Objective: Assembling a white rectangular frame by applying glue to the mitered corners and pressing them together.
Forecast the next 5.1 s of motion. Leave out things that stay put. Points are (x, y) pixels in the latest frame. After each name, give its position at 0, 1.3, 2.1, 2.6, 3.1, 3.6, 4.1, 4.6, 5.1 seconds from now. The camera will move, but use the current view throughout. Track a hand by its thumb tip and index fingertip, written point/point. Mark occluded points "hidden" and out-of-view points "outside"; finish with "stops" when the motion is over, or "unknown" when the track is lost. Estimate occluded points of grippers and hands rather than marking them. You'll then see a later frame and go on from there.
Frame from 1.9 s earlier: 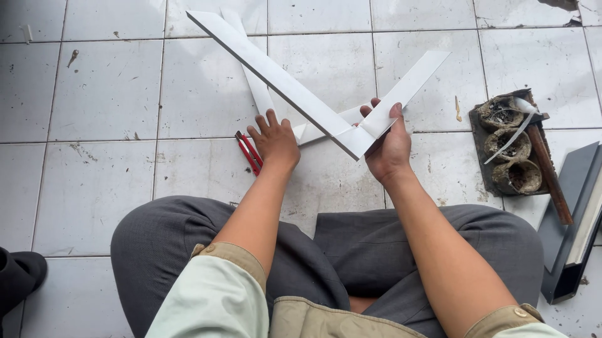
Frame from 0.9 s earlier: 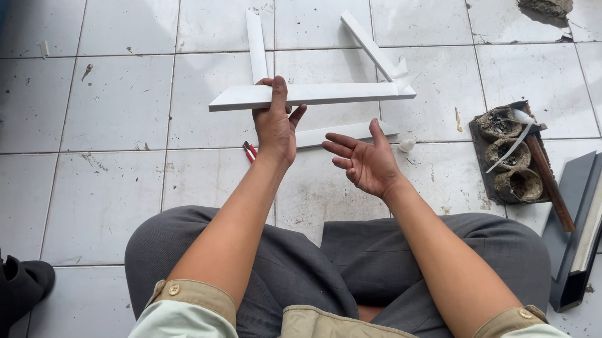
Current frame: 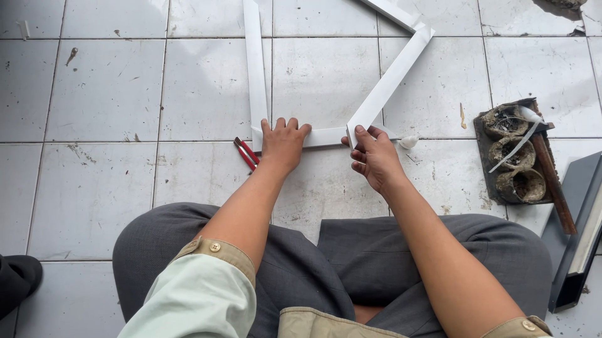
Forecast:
white L-shaped frame half: (390, 80) (358, 74) stops
white L-shaped frame half: (258, 99) (219, 99) stops
left hand: (292, 147)/(306, 129) (318, 154)/(326, 135) (351, 150)/(347, 148) (347, 153)/(348, 151) (350, 158)/(350, 147) (356, 153)/(350, 151) (348, 151)/(351, 150) (350, 157)/(355, 149) (349, 158)/(353, 146)
right hand: (358, 125)/(364, 129) (354, 135)/(347, 146) (360, 129)/(347, 143) (360, 128)/(350, 143) (360, 125)/(350, 142) (362, 127)/(347, 139) (360, 125)/(353, 142) stops

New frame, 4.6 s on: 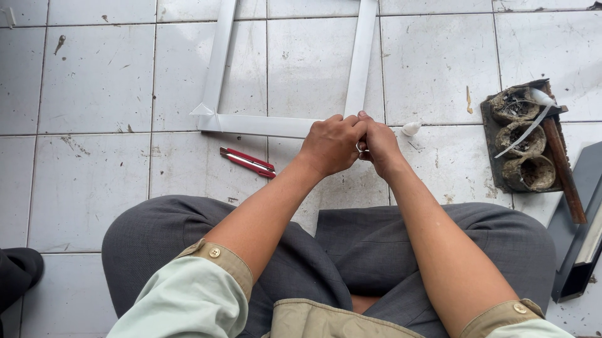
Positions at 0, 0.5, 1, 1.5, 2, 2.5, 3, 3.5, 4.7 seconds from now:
left hand: (352, 146)/(357, 138) (351, 147)/(355, 135) (348, 135)/(348, 136) (351, 139)/(353, 140) (349, 133)/(348, 137) (330, 123)/(330, 123) (313, 116)/(315, 114) (306, 116)/(307, 116) (304, 117)/(299, 117)
right hand: (359, 112)/(356, 132) (363, 113)/(356, 132) (367, 111)/(355, 129) (366, 112)/(357, 130) (367, 111)/(353, 128) (365, 113)/(348, 129) (340, 121)/(350, 134) (336, 128)/(347, 137) (335, 132)/(344, 140)

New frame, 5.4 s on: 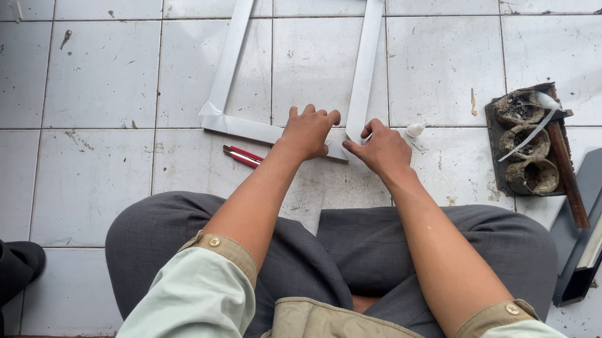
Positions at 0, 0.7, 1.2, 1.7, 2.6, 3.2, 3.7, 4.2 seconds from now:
left hand: (323, 148)/(333, 124) (350, 116)/(345, 109) (345, 123)/(343, 117) (346, 126)/(345, 119) (346, 127)/(344, 121) (347, 120)/(345, 114) (345, 133)/(347, 120) (360, 135)/(349, 127)
right hand: (349, 145)/(366, 141) (348, 127)/(365, 125) (353, 133)/(368, 126) (361, 122)/(376, 118) (352, 142)/(366, 127) (365, 124)/(369, 113) (357, 125)/(355, 121) (361, 109)/(364, 108)

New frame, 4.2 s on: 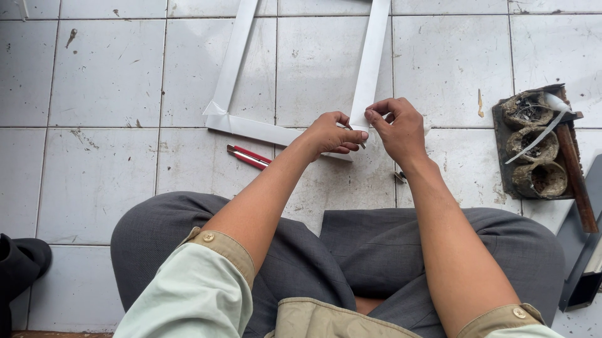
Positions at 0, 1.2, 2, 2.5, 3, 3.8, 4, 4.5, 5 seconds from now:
white L-shaped frame half: (371, 60) (375, 64) (376, 65) (377, 65) (378, 65) (380, 67) (379, 67) (376, 65) (373, 78)
left hand: (365, 139)/(354, 129) (371, 147)/(357, 137) (372, 150)/(357, 142) (371, 150)/(356, 142) (373, 154)/(357, 147) (375, 156)/(358, 148) (375, 154)/(361, 145) (345, 154)/(348, 128) (332, 167)/(336, 147)
right hand: (367, 112)/(370, 110) (358, 130)/(368, 128) (355, 119)/(363, 121) (356, 117)/(362, 121) (355, 120)/(369, 120) (359, 115)/(379, 122) (376, 104)/(378, 119) (365, 134)/(372, 133) (358, 151)/(366, 150)

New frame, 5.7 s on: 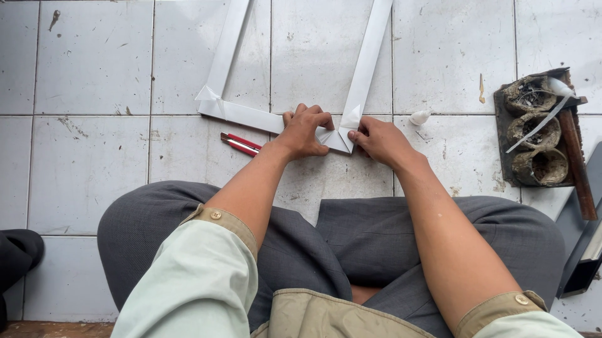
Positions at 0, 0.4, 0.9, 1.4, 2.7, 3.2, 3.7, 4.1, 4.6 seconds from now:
white L-shaped frame half: (365, 62) (364, 64) (366, 65) (363, 66) (359, 58) (364, 56) (361, 52) (354, 49) (354, 53)
left hand: (322, 150)/(330, 132) (323, 150)/(332, 132) (322, 149)/(332, 132) (327, 151)/(331, 131) (329, 152)/(356, 103) (330, 150)/(369, 110) (331, 147)/(369, 107) (331, 145)/(365, 101) (331, 143)/(365, 100)
right hand: (350, 131)/(359, 138) (348, 132)/(360, 138) (348, 135)/(360, 142) (346, 129)/(357, 138) (347, 127)/(357, 132) (352, 129)/(361, 138) (350, 126)/(360, 136) (355, 128)/(358, 142) (354, 132)/(353, 150)

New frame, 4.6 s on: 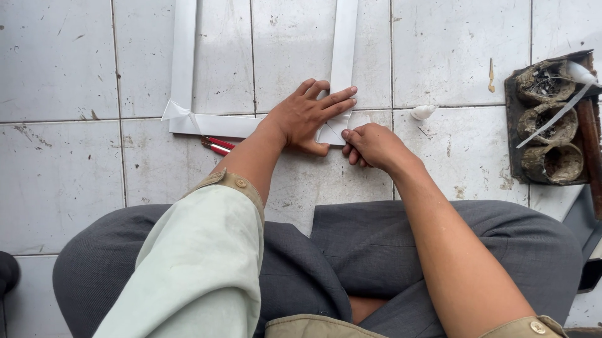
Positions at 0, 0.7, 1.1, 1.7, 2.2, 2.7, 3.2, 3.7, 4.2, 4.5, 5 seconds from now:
white L-shaped frame half: (343, 45) (343, 48) (343, 48) (343, 46) (342, 45) (333, 34) (330, 33) (331, 42) stops
small white glue bottle: (422, 112) (422, 112) (422, 112) (422, 112) (422, 112) (422, 112) (416, 113) (365, 145) (359, 146) stops
right hand: (346, 136)/(345, 154) (346, 142)/(348, 158) (346, 134)/(345, 152) (344, 136)/(344, 155) (352, 144)/(349, 161) (456, 118)/(462, 105) (410, 111)/(411, 104) (366, 155)/(373, 143) (365, 154)/(371, 148) stops

